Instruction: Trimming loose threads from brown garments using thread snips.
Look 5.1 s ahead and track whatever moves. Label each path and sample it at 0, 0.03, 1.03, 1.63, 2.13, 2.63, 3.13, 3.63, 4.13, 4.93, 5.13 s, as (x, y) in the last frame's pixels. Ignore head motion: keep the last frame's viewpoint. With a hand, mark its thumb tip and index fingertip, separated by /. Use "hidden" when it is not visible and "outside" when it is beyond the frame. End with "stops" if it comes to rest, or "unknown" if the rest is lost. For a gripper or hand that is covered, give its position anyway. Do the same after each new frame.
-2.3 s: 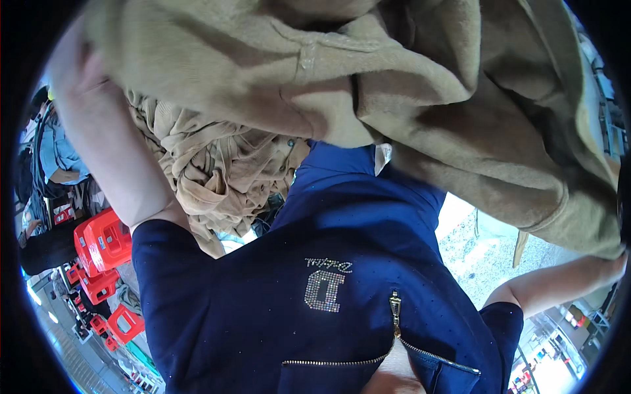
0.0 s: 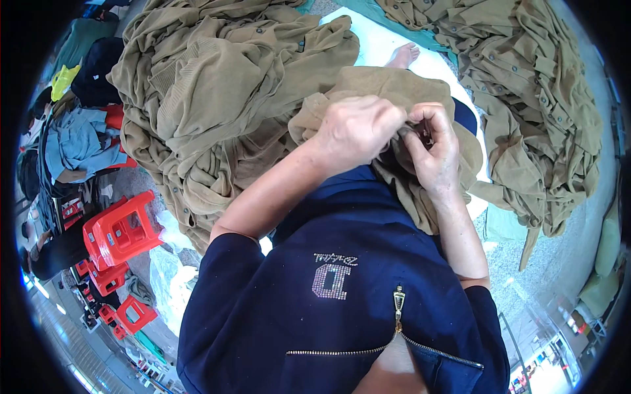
brown buttoned cardigan: (394, 113) (394, 113) (404, 133) (405, 119) (384, 105) (387, 109) (400, 116) (394, 134) (424, 136) (413, 119) (411, 110)
metal thread snips: (425, 133) (424, 133) (439, 178) (420, 183) (418, 164) (428, 146) (429, 155) (433, 153) (434, 154) (437, 157) (439, 150)
left hand: (393, 131)/(391, 124) (391, 129)/(388, 120) (380, 108)/(372, 109) (402, 120)/(402, 125) (393, 160)/(397, 145) (394, 138)/(403, 133) (393, 130)/(396, 123) (323, 144)/(320, 138) (390, 106)/(388, 110) (400, 151)/(409, 135) (399, 135)/(406, 132)
right hand: (406, 138)/(415, 123) (410, 136)/(416, 122) (444, 144)/(449, 133) (409, 150)/(415, 145) (398, 156)/(409, 137) (416, 144)/(423, 138) (417, 141)/(422, 131) (430, 158)/(428, 148) (472, 158)/(483, 143) (411, 146)/(424, 134) (412, 141)/(426, 131)

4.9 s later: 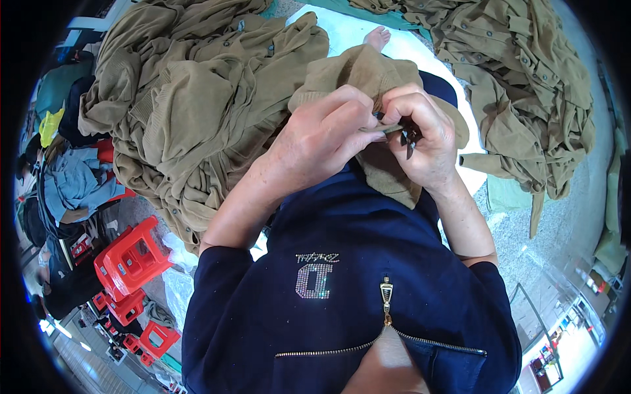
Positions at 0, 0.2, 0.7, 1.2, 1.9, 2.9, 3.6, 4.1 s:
brown buttoned cardigan: (377, 103) (374, 94) (367, 119) (378, 107) (367, 95) (400, 101) (409, 108) (471, 78)
metal thread snips: (409, 138) (411, 130) (417, 133) (419, 196) (388, 156) (347, 128) (355, 125) hidden
left hand: (370, 138)/(373, 121) (366, 122)/(370, 118) (289, 134)/(281, 128) (379, 118)/(386, 117) (357, 149)/(356, 129) (321, 131)/(320, 127) (336, 126)/(328, 123) (286, 109)/(286, 104)
right hand: (381, 131)/(389, 117) (382, 125)/(393, 113) (412, 139)/(411, 127) (394, 150)/(405, 141) (363, 141)/(371, 116) (334, 131)/(344, 125) (344, 125)/(357, 121) (464, 40)/(461, 36)

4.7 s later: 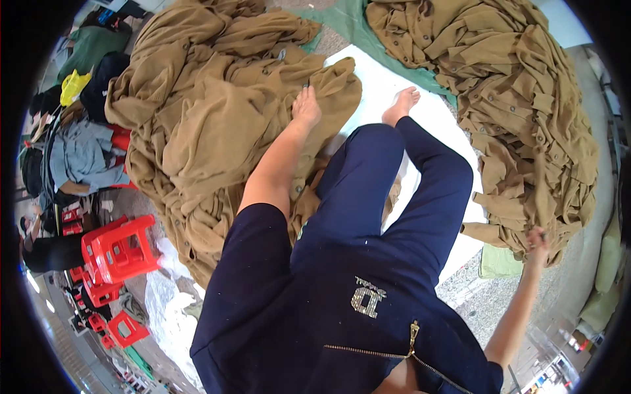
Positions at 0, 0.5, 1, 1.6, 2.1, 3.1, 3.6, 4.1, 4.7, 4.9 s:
brown buttoned cardigan: (266, 113) (298, 101) (341, 161) (397, 195) (397, 189) (406, 200) (382, 192) (347, 172) (366, 184) (378, 187)
metal thread snips: hidden hidden hidden (440, 276) (472, 187) (489, 216) (414, 228) (421, 204) (428, 176) (436, 205)
left hand: (312, 104)/(308, 87) (344, 117)/(338, 111) (341, 221)/(323, 173) (304, 117)/(304, 116) (429, 164)/(438, 161) (296, 136)/(309, 128) (434, 158)/(421, 185) (429, 133)/(420, 176) (426, 141)/(425, 170) (424, 159)/(426, 170)
right hand: (534, 231)/(534, 229) (463, 209)/(466, 205) (406, 128)/(416, 115) (441, 265)/(447, 264) (464, 185)/(470, 174) (480, 212)/(479, 210) (417, 229)/(416, 214) (444, 186)/(455, 173) (435, 184)/(437, 180) (437, 201)/(438, 198)

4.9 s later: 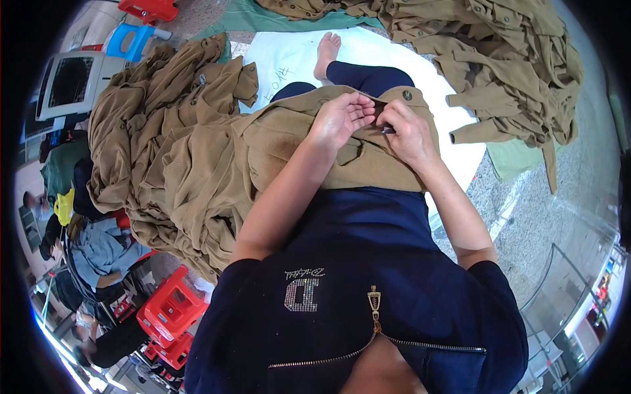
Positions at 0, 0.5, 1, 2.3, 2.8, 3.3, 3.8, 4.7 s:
brown buttoned cardigan: (320, 143) (319, 143) (322, 142) (351, 140) (342, 143) (318, 144) (331, 131) (275, 183)
metal thread snips: (386, 129) (373, 130) (405, 115) (430, 114) (393, 123) hidden hidden (289, 117)
left hand: (353, 92)/(364, 101) (355, 89)/(368, 106) (358, 98)/(367, 100) (290, 113)/(305, 107) (292, 115)/(302, 112) (239, 141)/(239, 131) (251, 117)/(251, 118) (261, 138)/(260, 138)
right hand: (387, 125)/(384, 121) (381, 118)/(380, 115) (399, 110)/(406, 108) (422, 116)/(420, 108) (390, 119)/(387, 108) (386, 86)/(384, 77) (436, 78)/(434, 67) (290, 157)/(283, 150)

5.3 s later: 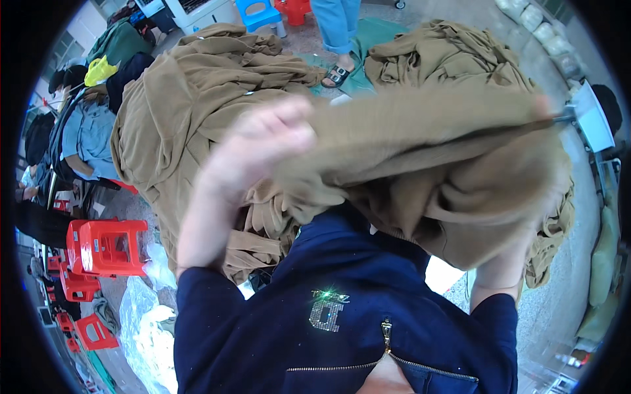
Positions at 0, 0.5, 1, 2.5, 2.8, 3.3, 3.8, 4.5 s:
brown buttoned cardigan: (419, 167) (377, 199) (380, 201) (382, 203) (390, 192) (385, 185) (380, 185) (383, 199)
metal thread snips: (562, 118) (469, 169) (399, 201) (445, 187) (415, 223) (404, 204) (405, 204) (431, 198)
left hand: (295, 132)/(304, 129) (368, 142)/(365, 143) (397, 174)/(399, 171) (337, 181)/(336, 181) (400, 165)/(400, 167) (388, 191)/(393, 177) (383, 196)/(383, 181) (338, 178)/(336, 170)
right hand: (538, 129)/(520, 95) (464, 165)/(464, 156) (402, 187)/(402, 179) (441, 195)/(439, 188) (416, 197)/(418, 183) (399, 192)/(405, 179) (389, 195)/(400, 189) (422, 200)/(423, 192)

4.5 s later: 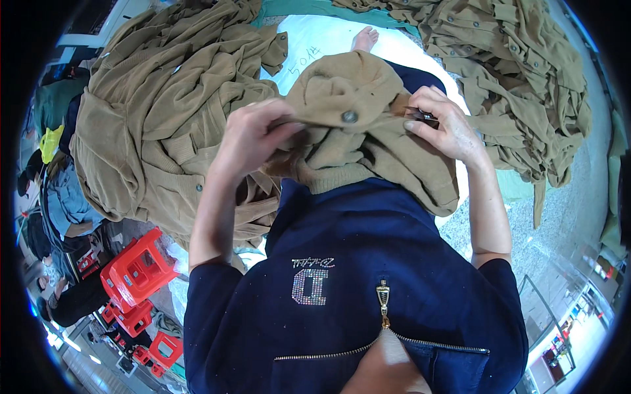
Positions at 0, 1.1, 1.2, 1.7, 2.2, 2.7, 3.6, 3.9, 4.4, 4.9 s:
brown buttoned cardigan: (360, 133) (350, 121) (349, 122) (354, 121) (353, 118) (362, 122) (356, 108) stops
metal thread snips: (424, 116) (390, 163) (388, 150) (396, 123) (403, 154) (417, 106) (384, 100) stops
left hand: (295, 126)/(291, 118) (359, 142)/(353, 104) (357, 139)/(355, 108) (359, 128)/(357, 117) (367, 129)/(365, 107) (361, 118)/(358, 96) (366, 105)/(359, 91) stops
right hand: (412, 120)/(412, 110) (372, 128)/(373, 107) (368, 127)/(372, 85) (367, 123)/(376, 107) (379, 121)/(379, 111) (405, 114)/(407, 80) (385, 112)/(400, 108) stops

